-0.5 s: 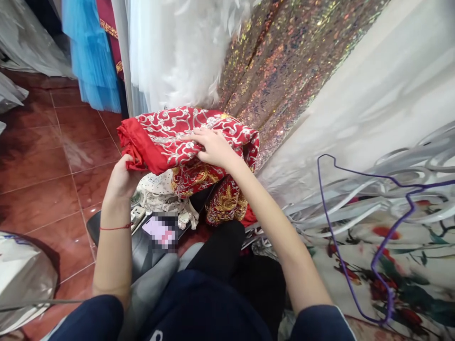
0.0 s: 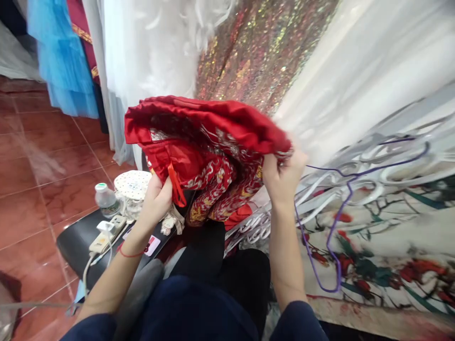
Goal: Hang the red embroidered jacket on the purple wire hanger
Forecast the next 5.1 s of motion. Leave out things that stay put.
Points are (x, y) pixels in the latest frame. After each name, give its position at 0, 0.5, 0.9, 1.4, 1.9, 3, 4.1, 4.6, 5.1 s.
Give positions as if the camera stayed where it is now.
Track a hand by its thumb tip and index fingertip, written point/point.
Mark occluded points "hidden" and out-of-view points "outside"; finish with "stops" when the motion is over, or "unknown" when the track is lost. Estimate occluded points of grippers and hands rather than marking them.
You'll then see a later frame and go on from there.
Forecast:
red embroidered garment with satin waistband: (206, 156) (332, 175) (274, 200) (273, 217) (280, 225) (291, 235) (312, 237) (294, 229) (278, 224)
purple wire hanger: (345, 187) (345, 187) (345, 187) (345, 187) (345, 187) (345, 187) (351, 179) (346, 179) (345, 180)
left hand: (177, 170)/(177, 172) (238, 160)/(228, 166) (236, 174)/(233, 181) (250, 176)/(249, 181) (293, 177)/(285, 180) (278, 181)/(271, 178) (281, 198)/(272, 197) (270, 190)/(264, 183) (240, 180)/(233, 183)
right hand: (270, 145)/(257, 136) outside (311, 239)/(323, 217) (315, 263)/(304, 252) (316, 280)/(299, 274) (378, 290)/(352, 277) (426, 249)/(405, 236) (355, 219)/(351, 204) (354, 218)/(346, 210)

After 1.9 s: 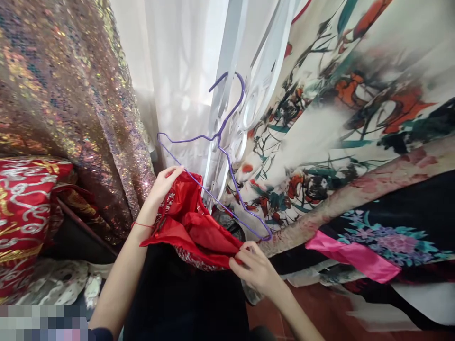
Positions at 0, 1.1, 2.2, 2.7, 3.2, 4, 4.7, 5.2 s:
red embroidered garment with satin waistband: (193, 229) (203, 236) (215, 230) (201, 230) (192, 228) (185, 218) (190, 214) (198, 212)
left hand: (186, 169)/(186, 172) (170, 183)/(165, 181) (181, 200)/(176, 201) (166, 198)/(161, 191) (139, 200)/(138, 206) (105, 147)/(106, 155) (132, 159)/(123, 176) (152, 161)/(148, 166)
right hand: (240, 262)/(228, 265) (278, 234)/(262, 236) (282, 190)/(268, 186) (237, 189)/(230, 175) (238, 187)/(232, 181) (237, 190)/(230, 183) (243, 185)/(239, 176) (228, 189)/(243, 163)

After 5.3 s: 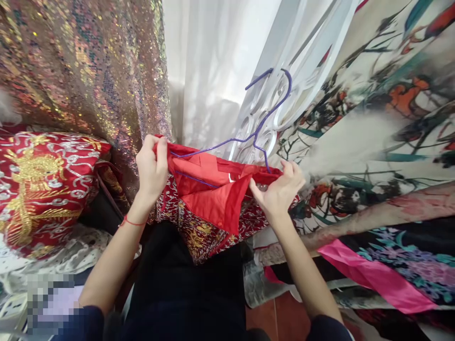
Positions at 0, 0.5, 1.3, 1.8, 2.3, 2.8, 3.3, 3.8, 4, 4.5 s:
red embroidered garment with satin waistband: (217, 204) (221, 212) (217, 216) (211, 214) (214, 217) (211, 213) (210, 217) (227, 207) stops
left hand: (167, 140)/(166, 152) (175, 153)/(172, 153) (176, 163)/(177, 157) (172, 161)/(174, 158) (173, 161)/(175, 158) (173, 165)/(173, 166) (176, 169)/(176, 168) stops
right hand: (249, 179)/(275, 159) (202, 170)/(198, 175) (198, 167)/(184, 164) (179, 172)/(175, 169) (186, 170)/(186, 173) (184, 113)/(181, 121) (200, 186)/(198, 194) (178, 209)/(179, 210) (182, 210)/(182, 212) (182, 208)/(181, 211)

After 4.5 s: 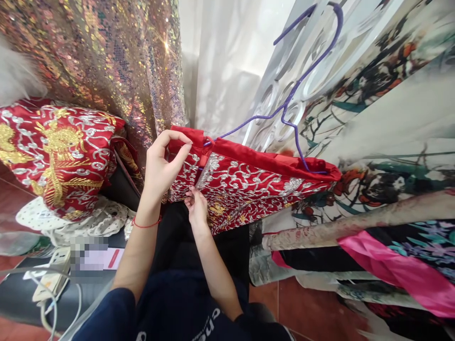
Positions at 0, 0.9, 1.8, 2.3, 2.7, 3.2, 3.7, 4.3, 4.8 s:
red embroidered garment with satin waistband: (242, 185) (240, 183) (237, 186) (229, 180) (238, 181) (235, 172) (233, 177) (232, 174) (237, 175)
purple wire hanger: (277, 119) (277, 119) (277, 119) (277, 119) (277, 119) (271, 110) (271, 112) (266, 114) (266, 114)
left hand: (189, 145)/(188, 144) (187, 194)/(189, 200) (189, 197)/(192, 197) (189, 184)/(188, 184) (197, 121)/(193, 120) (171, 98)/(170, 115) (204, 107)/(200, 113) (192, 192)/(193, 196) (181, 193)/(182, 195)
right hand: (192, 187)/(192, 190) (188, 182)/(188, 190) (198, 147)/(198, 152) (228, 166)/(223, 167) (320, 193)/(317, 191) (347, 165)/(338, 173) (311, 156)/(303, 158) (256, 204)/(249, 197) (193, 185)/(190, 190)

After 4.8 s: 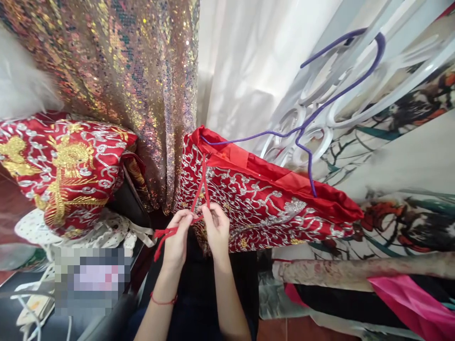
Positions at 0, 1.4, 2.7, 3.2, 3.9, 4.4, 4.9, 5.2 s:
left hand: (191, 215)/(191, 216) (193, 210)/(197, 212) (203, 224)/(197, 206) (191, 217)/(188, 205) (197, 218)/(196, 213) (167, 208)/(171, 206) (201, 210)/(203, 206) (185, 194)/(190, 193)
right hand: (204, 207)/(200, 212) (198, 222)/(196, 227) (201, 222)/(198, 227) (201, 222)/(201, 230) (202, 224)/(201, 229) (218, 219)/(215, 223) (215, 224)/(211, 224) (207, 223)/(202, 217)

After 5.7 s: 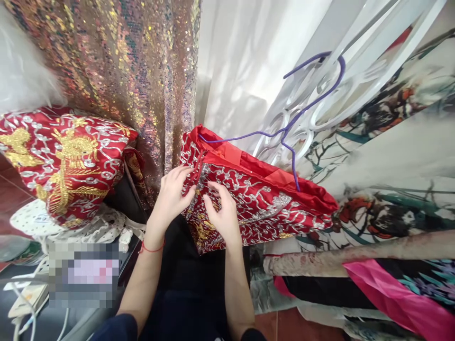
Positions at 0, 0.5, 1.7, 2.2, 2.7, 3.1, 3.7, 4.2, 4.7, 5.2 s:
red embroidered garment with satin waistband: (245, 197) (245, 199) (245, 200) (244, 200) (243, 203) (242, 202) (244, 205) (242, 204) (239, 202) (236, 200)
left hand: (193, 185)/(195, 172) (200, 188)/(201, 181) (197, 154)/(201, 154) (202, 156)/(209, 154) (191, 149)/(194, 156) (189, 151)/(196, 150) (204, 172)/(195, 172) (204, 167)/(199, 171) (181, 143)/(180, 144) (178, 135)/(178, 135)
right hand: (207, 196)/(206, 183) (203, 189)/(203, 177) (215, 175)/(208, 173) (202, 168)/(206, 158) (226, 155)/(216, 154) (227, 155)/(220, 161) (217, 163)/(206, 162) (203, 162)/(197, 159) (230, 157)/(224, 157) (241, 169)/(235, 167)

